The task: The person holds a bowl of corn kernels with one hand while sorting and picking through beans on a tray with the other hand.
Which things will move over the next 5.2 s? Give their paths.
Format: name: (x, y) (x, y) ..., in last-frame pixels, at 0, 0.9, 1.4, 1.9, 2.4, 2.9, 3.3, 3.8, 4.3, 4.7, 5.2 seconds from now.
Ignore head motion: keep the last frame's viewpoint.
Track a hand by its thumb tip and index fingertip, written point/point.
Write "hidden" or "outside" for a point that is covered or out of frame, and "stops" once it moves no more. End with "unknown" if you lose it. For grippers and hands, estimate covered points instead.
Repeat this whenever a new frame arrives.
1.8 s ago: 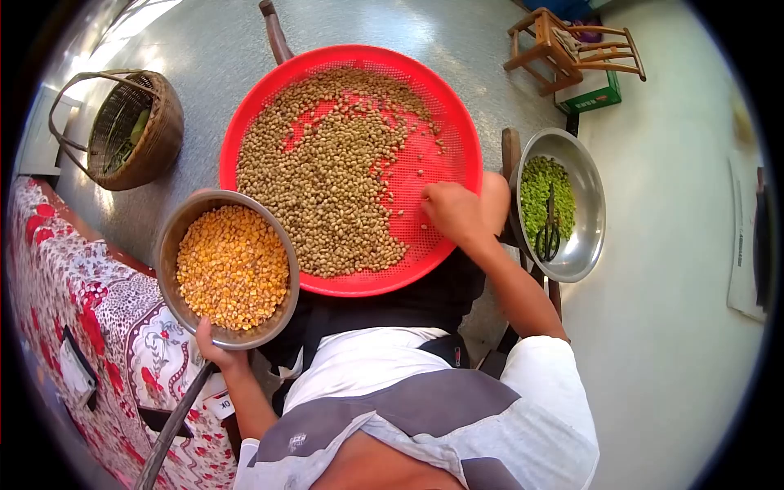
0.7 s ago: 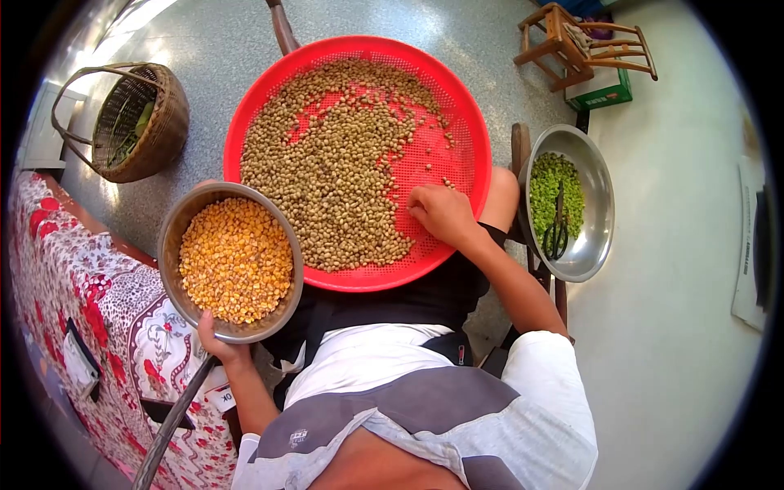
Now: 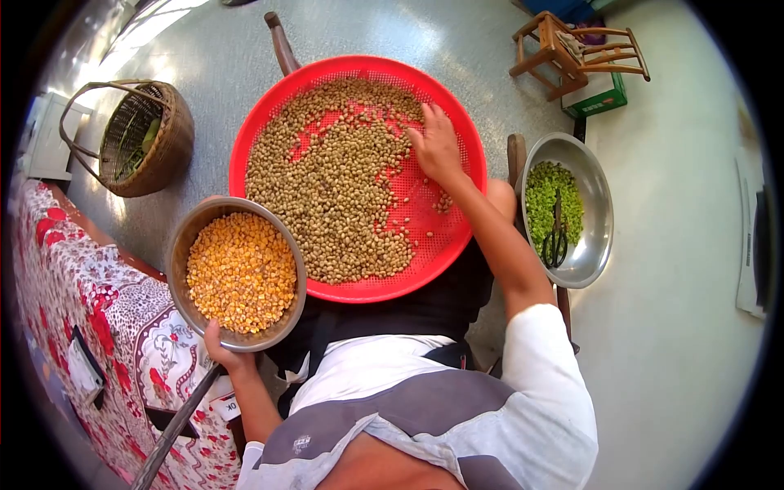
right hand: (408, 130)/(422, 107) (395, 152)/(397, 147) (390, 133)/(395, 131) (378, 127)/(383, 127) (266, 256)/(261, 255) (369, 181)/(362, 167) (390, 184)/(390, 176) (396, 147)/(400, 146) (390, 171)/(385, 170) (383, 152)/(383, 151) (363, 142)/(362, 138)

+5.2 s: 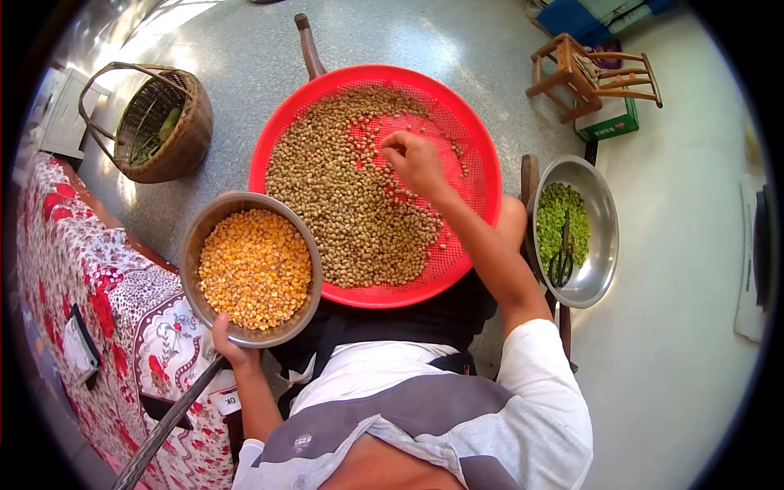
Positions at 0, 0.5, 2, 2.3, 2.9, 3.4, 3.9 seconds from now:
right hand: (386, 151)/(385, 147) (320, 247)/(315, 239) (402, 264)/(389, 262) (442, 205)/(442, 203) (417, 210)/(420, 206) (296, 289)/(281, 287) (360, 195)/(343, 186)

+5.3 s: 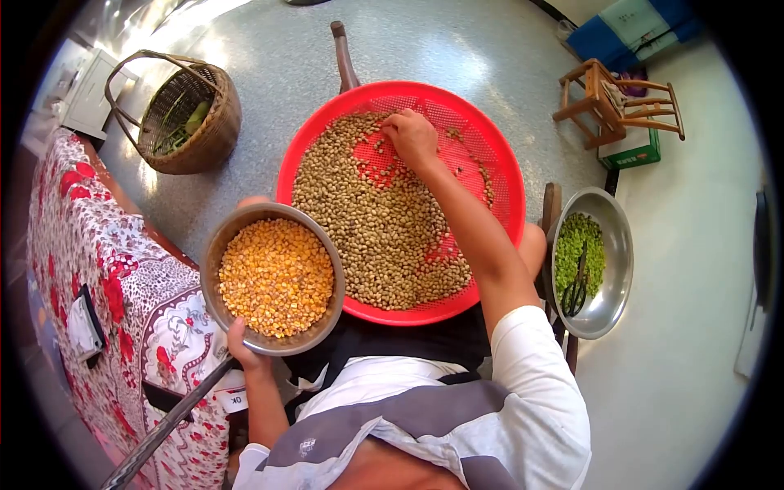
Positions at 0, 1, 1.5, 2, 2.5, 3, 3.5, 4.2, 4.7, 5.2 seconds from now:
right hand: (385, 128)/(388, 126) (399, 168)/(392, 163) (410, 173)/(418, 144) (462, 187)/(467, 163) (395, 132)/(398, 129) (331, 212)/(335, 210) (431, 204)/(437, 174) (460, 234)/(461, 219) (381, 268)/(369, 258) (455, 261)/(449, 246)

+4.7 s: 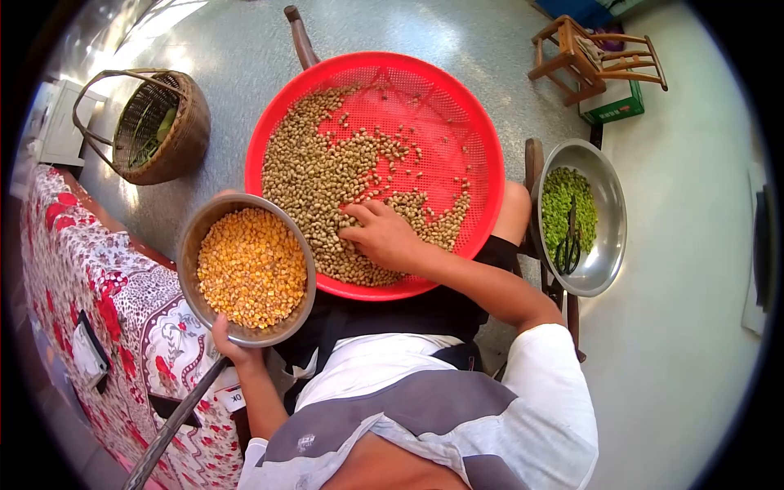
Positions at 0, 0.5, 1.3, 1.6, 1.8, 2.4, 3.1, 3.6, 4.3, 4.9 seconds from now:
right hand: (358, 244)/(345, 235) (434, 228)/(427, 213) (404, 181)/(406, 177) (404, 176)/(407, 178) (396, 193)/(401, 192) (419, 191)/(410, 179) (432, 227)/(427, 217) (380, 262)/(372, 228) (409, 215)/(410, 212) (443, 181)/(445, 180)

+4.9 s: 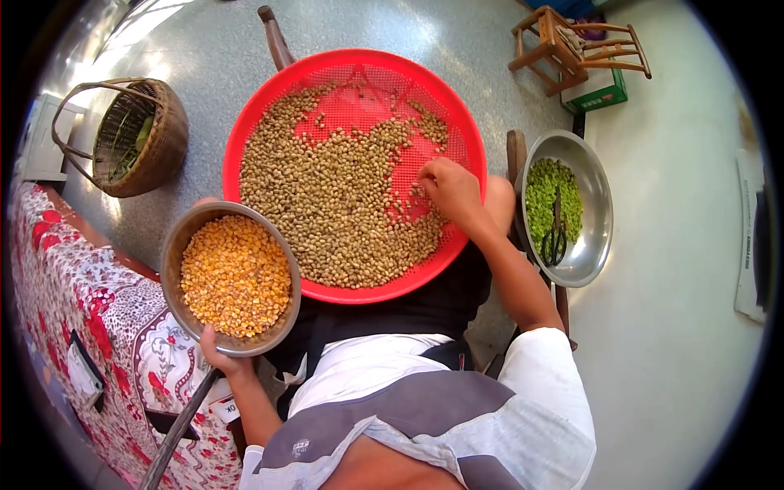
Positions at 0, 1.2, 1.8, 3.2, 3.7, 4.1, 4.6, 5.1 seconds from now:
right hand: (423, 178)/(425, 177) (283, 298)/(276, 288) (391, 191)/(377, 177) (421, 126)/(414, 121) (405, 178)/(394, 172) (381, 151)/(382, 125) (301, 216)/(284, 176) (382, 239)/(365, 204)

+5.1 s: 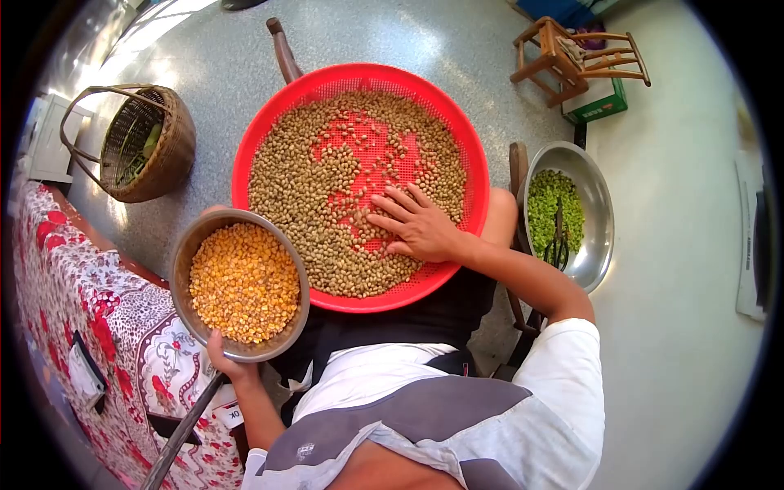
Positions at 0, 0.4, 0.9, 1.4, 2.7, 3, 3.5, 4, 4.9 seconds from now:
right hand: (389, 250)/(371, 215) (396, 162)/(398, 158) (373, 142)/(379, 137) (274, 303)/(266, 297) (367, 144)/(370, 144) (370, 234)/(359, 230) (397, 198)/(384, 183) (395, 250)/(381, 245) (394, 214)/(384, 212)

